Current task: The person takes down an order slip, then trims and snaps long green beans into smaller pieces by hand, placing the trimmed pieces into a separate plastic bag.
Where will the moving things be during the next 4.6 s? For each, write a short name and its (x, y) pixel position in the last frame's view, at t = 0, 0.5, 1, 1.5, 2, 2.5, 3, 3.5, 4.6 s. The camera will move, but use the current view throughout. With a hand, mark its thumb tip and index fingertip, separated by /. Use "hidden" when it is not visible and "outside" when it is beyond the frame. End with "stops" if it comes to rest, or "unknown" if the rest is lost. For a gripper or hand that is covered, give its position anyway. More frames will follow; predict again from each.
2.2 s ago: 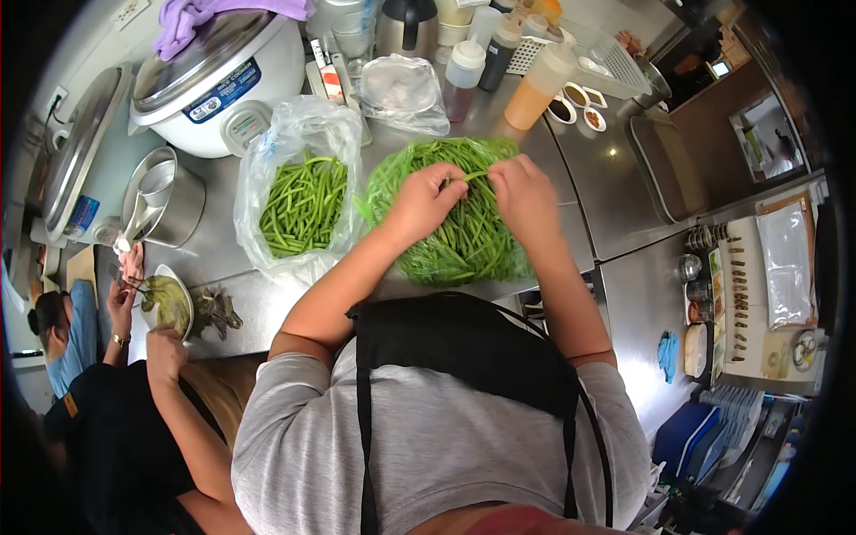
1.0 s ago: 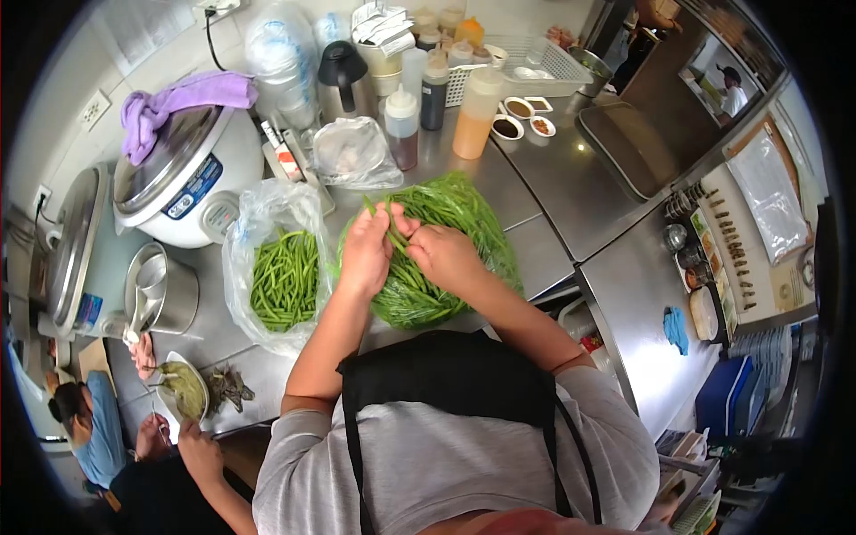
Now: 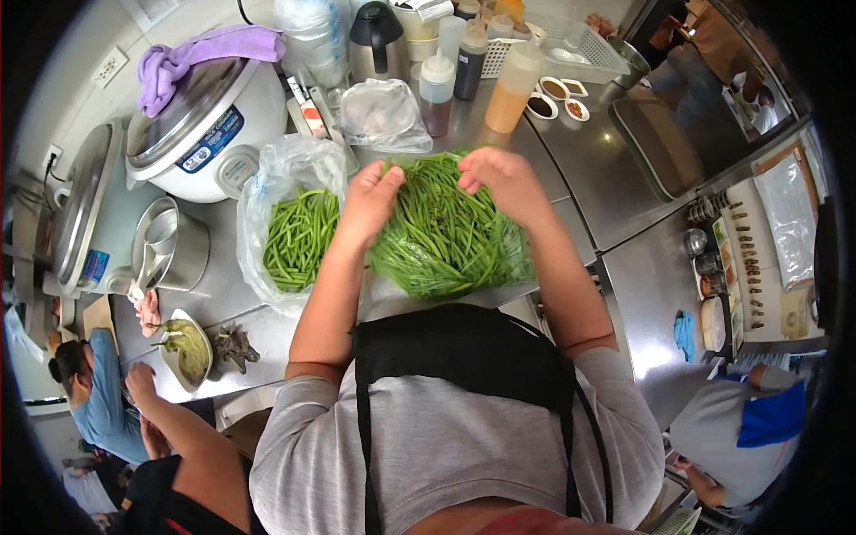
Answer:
green bean pieces: (387, 170) (365, 177) (446, 181) (440, 188) (417, 170) (375, 196) (350, 243) hidden hidden
green bean pieces: hidden hidden hidden hidden hidden hidden hidden (461, 208) (454, 191)
left hand: (401, 173)/(402, 179) (384, 176)/(389, 181) (442, 187)/(444, 186) (450, 189)/(452, 193) (430, 177)/(433, 176) (387, 196)/(389, 189) (347, 252)/(341, 242) (332, 229)/(328, 230) (456, 202)/(454, 208)
right hand: (475, 164)/(461, 164) (429, 198)/(435, 196) (477, 176)/(482, 170) (486, 164)/(488, 184) (445, 193)/(450, 201) (415, 202)/(413, 222) (419, 234)/(418, 228) (477, 177)/(475, 175) (460, 182)/(459, 182)

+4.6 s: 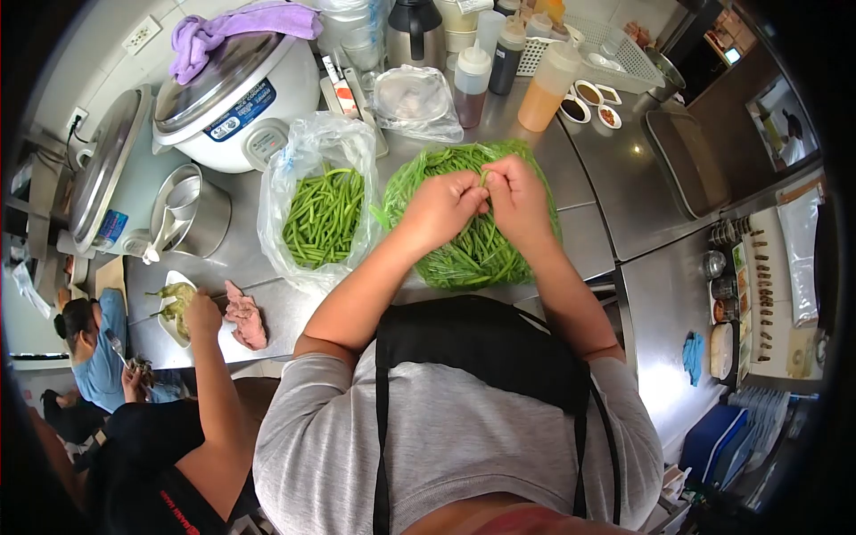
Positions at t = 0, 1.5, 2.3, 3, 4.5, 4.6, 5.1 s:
green bean pieces: (481, 181) (401, 146) (446, 156) (438, 159) (454, 171) (452, 167) (422, 158)
left hand: (483, 193)/(481, 198) (420, 149)/(424, 143) (451, 166)/(458, 173) (441, 161)/(447, 157) (463, 179)/(465, 181) (462, 173)/(463, 178) (422, 146)/(425, 149)
right hand: (489, 172)/(488, 172) (433, 174)/(435, 171) (490, 135)/(487, 136) (471, 144)/(468, 156) (468, 158)/(470, 164) (475, 155)/(472, 163) (464, 179)/(470, 178)

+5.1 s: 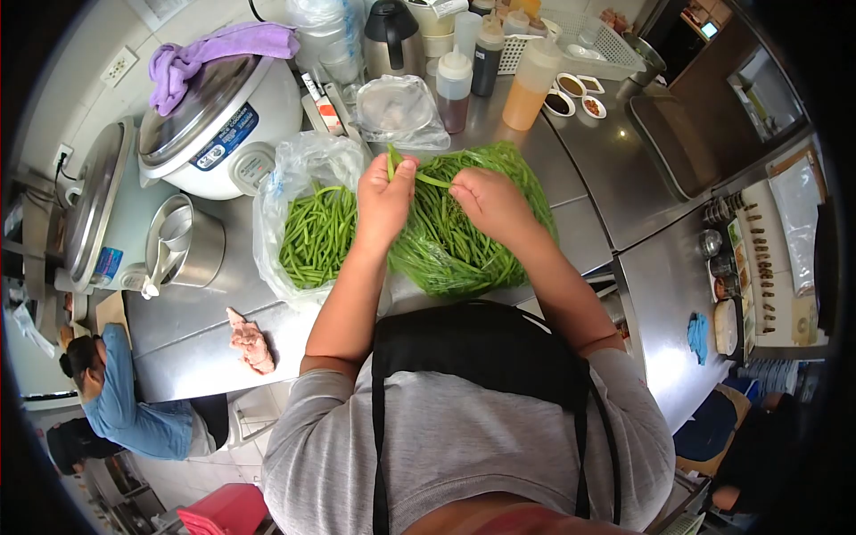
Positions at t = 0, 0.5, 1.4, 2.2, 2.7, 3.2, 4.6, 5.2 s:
green bean pieces: (412, 173) (361, 173) (461, 190) (406, 174) (399, 168) (362, 178) (386, 174) (412, 185)
left hand: (411, 161)/(414, 163) (380, 161)/(391, 172) (472, 193)/(470, 186) (423, 170)/(427, 168) (400, 163)/(402, 159) (360, 155)/(371, 167) (389, 159)/(396, 167) (424, 190)/(415, 188)
right hand: (456, 190)/(461, 187) (453, 160)/(459, 159) (483, 177)/(484, 173) (454, 196)/(458, 192) (468, 145)/(457, 160) (440, 165)/(449, 163) (480, 138)/(475, 149) (438, 179)/(437, 178)

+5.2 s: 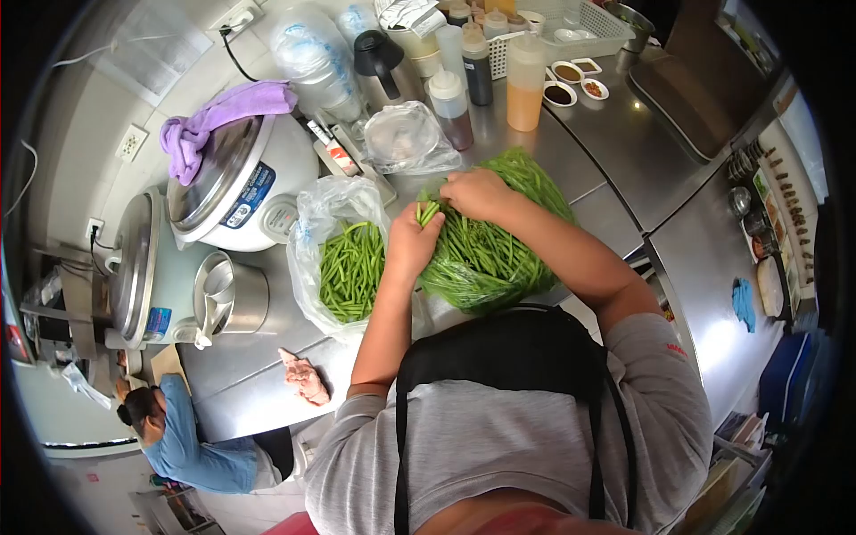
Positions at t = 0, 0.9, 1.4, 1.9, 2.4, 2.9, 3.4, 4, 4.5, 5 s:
green bean pieces: (427, 211) (468, 212) (428, 204) (374, 211) hidden hidden hidden hidden hidden hidden
green bean pieces: hidden hidden hidden hidden hidden (460, 206) (428, 201) (398, 198) (468, 202) (443, 199)
left hand: (439, 214)/(430, 214) (479, 217)/(475, 217) (443, 199)/(443, 200) (393, 203)/(391, 206) (376, 223)/(365, 210) (460, 203)/(461, 197) (431, 196)/(442, 192) (396, 191)/(410, 200) (470, 207)/(463, 201) (446, 194)/(451, 194)
right hand: (452, 200)/(451, 198) (507, 198)/(507, 196) (486, 218)/(484, 212) (466, 201)/(475, 199) (448, 176)/(450, 172) (470, 212)/(471, 219) (489, 185)/(491, 186) (515, 211)/(521, 205) (497, 204)/(502, 198) (480, 217)/(476, 214)

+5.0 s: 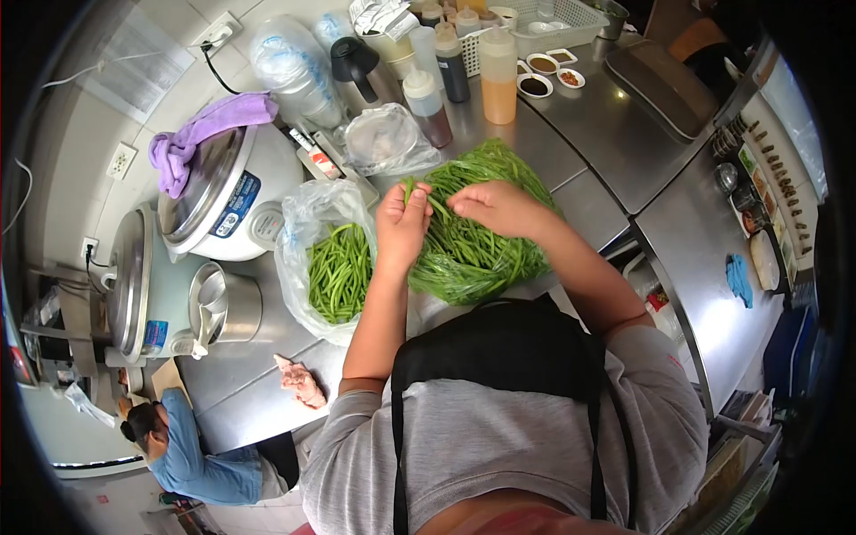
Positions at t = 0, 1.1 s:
left hand: (421, 188)/(426, 187) (369, 212)/(361, 202)
right hand: (456, 208)/(454, 206) (454, 164)/(453, 164)

